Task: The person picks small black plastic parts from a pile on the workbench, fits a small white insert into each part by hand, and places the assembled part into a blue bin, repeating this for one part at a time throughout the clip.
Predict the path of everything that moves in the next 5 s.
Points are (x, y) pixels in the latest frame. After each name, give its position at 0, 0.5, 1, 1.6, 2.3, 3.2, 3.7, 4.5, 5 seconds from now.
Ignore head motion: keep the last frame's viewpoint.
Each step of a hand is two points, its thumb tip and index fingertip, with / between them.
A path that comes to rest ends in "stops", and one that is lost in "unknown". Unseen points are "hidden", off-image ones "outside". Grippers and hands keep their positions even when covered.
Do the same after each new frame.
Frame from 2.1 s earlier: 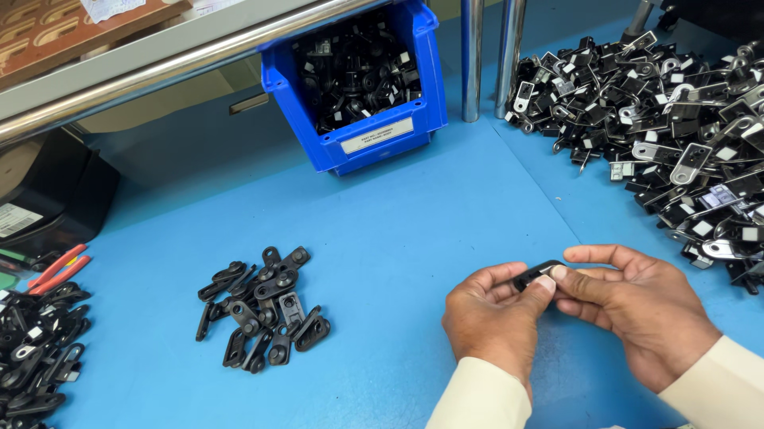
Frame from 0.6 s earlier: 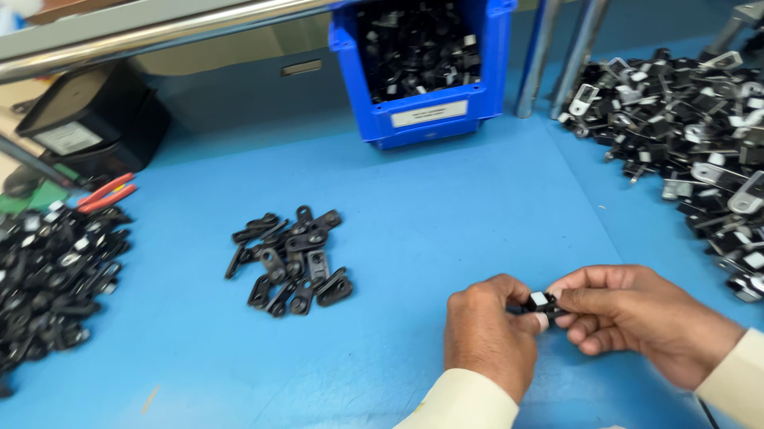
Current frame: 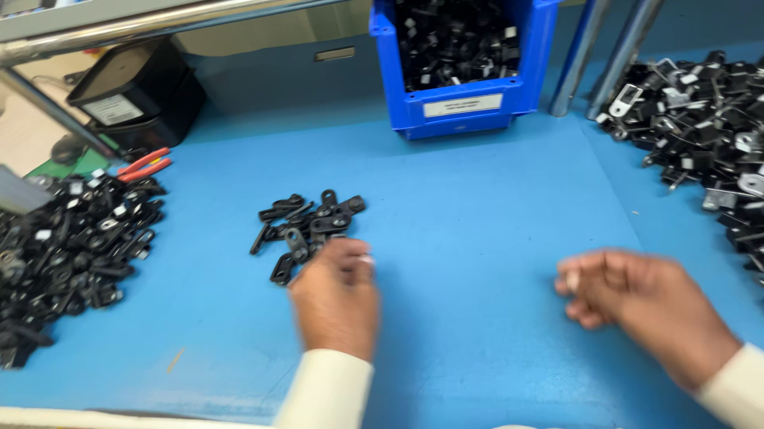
black oblong plastic cover: (359, 270) (361, 264) (427, 266) (516, 269) (531, 319) (542, 314) (568, 308) (586, 330) (579, 312)
metal switch insert with white tip: hidden hidden (670, 162) (577, 237) (587, 268) (588, 287) (618, 300) (592, 324) (596, 298)
left hand: (368, 264)/(365, 254) (373, 270)/(355, 248) (392, 256)/(380, 258) (501, 258)/(487, 245) (525, 324)/(520, 317) (533, 318)/(524, 321) (551, 298)/(547, 293) (565, 297)/(562, 303) (579, 323)/(572, 301)
right hand: (573, 274)/(563, 272) (694, 226)/(692, 206) (650, 181)/(664, 147) (576, 254)/(578, 227) (579, 286)/(585, 255) (583, 304)/(586, 274) (623, 308)/(625, 287) (592, 339)/(592, 308) (595, 308)/(590, 296)

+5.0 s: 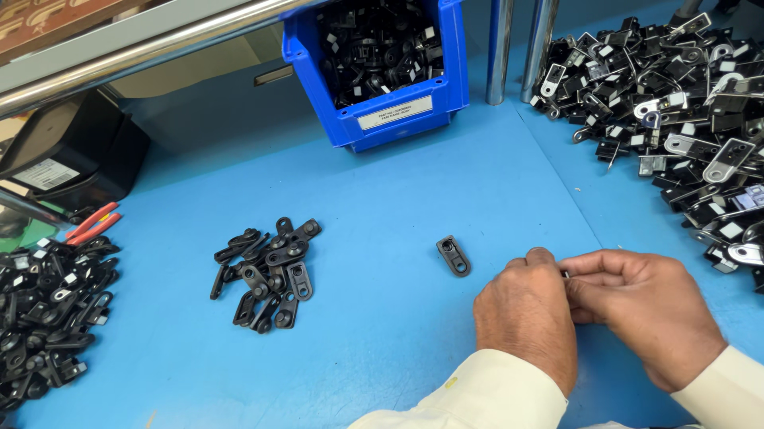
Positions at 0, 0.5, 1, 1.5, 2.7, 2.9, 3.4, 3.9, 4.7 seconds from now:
black oblong plastic cover: (545, 296) (534, 279) (528, 278) (548, 281) (544, 280) (545, 277) (536, 266) (546, 267) (555, 269)
metal switch insert with white tip: (565, 275) (544, 279) (531, 273) (548, 275) (546, 278) (544, 273) (535, 261) (545, 263) (560, 268)
left hand: (551, 304)/(541, 284) (541, 296)/(521, 278) (538, 291)/(515, 262) (557, 291)/(532, 260) (551, 294)/(539, 270) (550, 290)/(533, 266) (537, 273)/(521, 262) (550, 277)/(535, 246) (560, 261)/(553, 258)
right hand: (566, 285)/(561, 273) (565, 274)/(559, 273) (566, 266)/(560, 265) (568, 269)/(562, 293) (571, 295)/(568, 287) (576, 290)/(574, 302) (571, 301)/(558, 279) (577, 286)/(568, 287) (594, 276)/(580, 282)

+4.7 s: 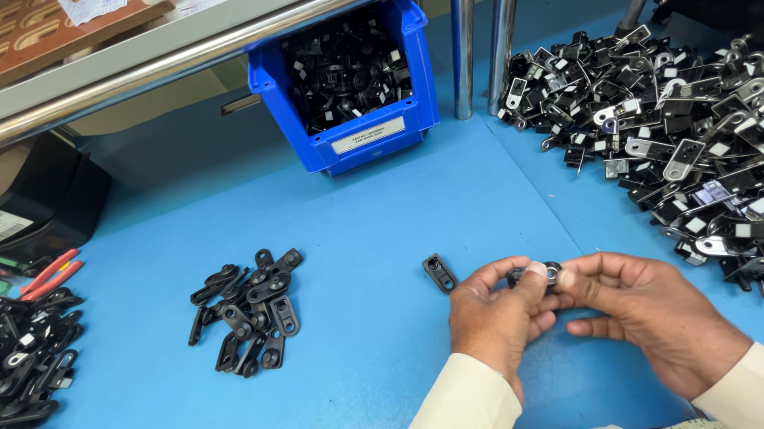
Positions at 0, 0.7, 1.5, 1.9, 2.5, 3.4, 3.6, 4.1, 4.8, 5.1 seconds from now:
black oblong plastic cover: (536, 275) (537, 270) (544, 283) (561, 310) (560, 299) (555, 286) (560, 288) (536, 298) hidden hidden
metal switch insert with white tip: (541, 274) (541, 265) (544, 281) (560, 306) (560, 297) (551, 276) (559, 282) (534, 295) hidden hidden
left hand: (540, 269)/(533, 266) (540, 261)/(538, 267) (587, 293)/(540, 282) (588, 301)/(556, 295) (556, 269)/(545, 273) (540, 293)/(531, 272) (545, 287)/(532, 286) (515, 294)/(514, 297) (412, 298)/(415, 292) (437, 274)/(426, 251)
right hand: (574, 278)/(562, 286) (559, 265)/(546, 285) (577, 283)/(569, 278) (574, 288)/(577, 293) (595, 275)/(582, 277) (591, 270)/(569, 274) (580, 271)/(569, 266) (548, 271)/(543, 276) (547, 252)/(533, 250) (647, 239)/(633, 234)

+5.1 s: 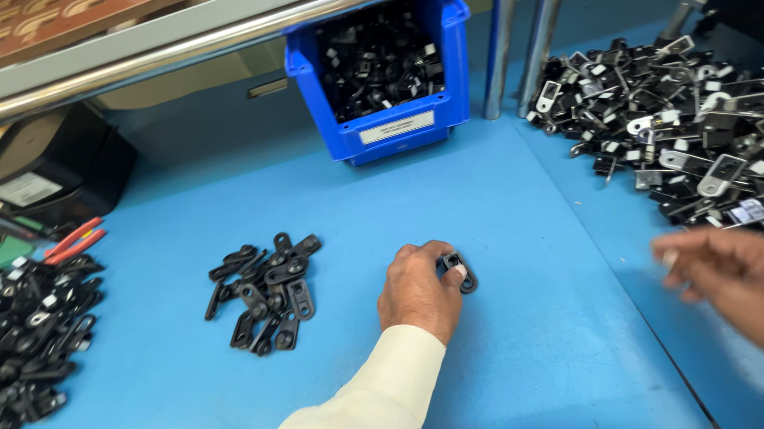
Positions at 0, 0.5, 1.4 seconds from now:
black oblong plastic cover: (458, 272) (465, 290) (483, 301)
metal switch insert with white tip: (606, 164) (601, 167) (560, 265)
left hand: (453, 271)/(443, 248) (455, 284)/(452, 276) (464, 291)/(460, 291)
right hand: (668, 255)/(653, 248) (610, 167)/(617, 153) (563, 279)/(574, 259)

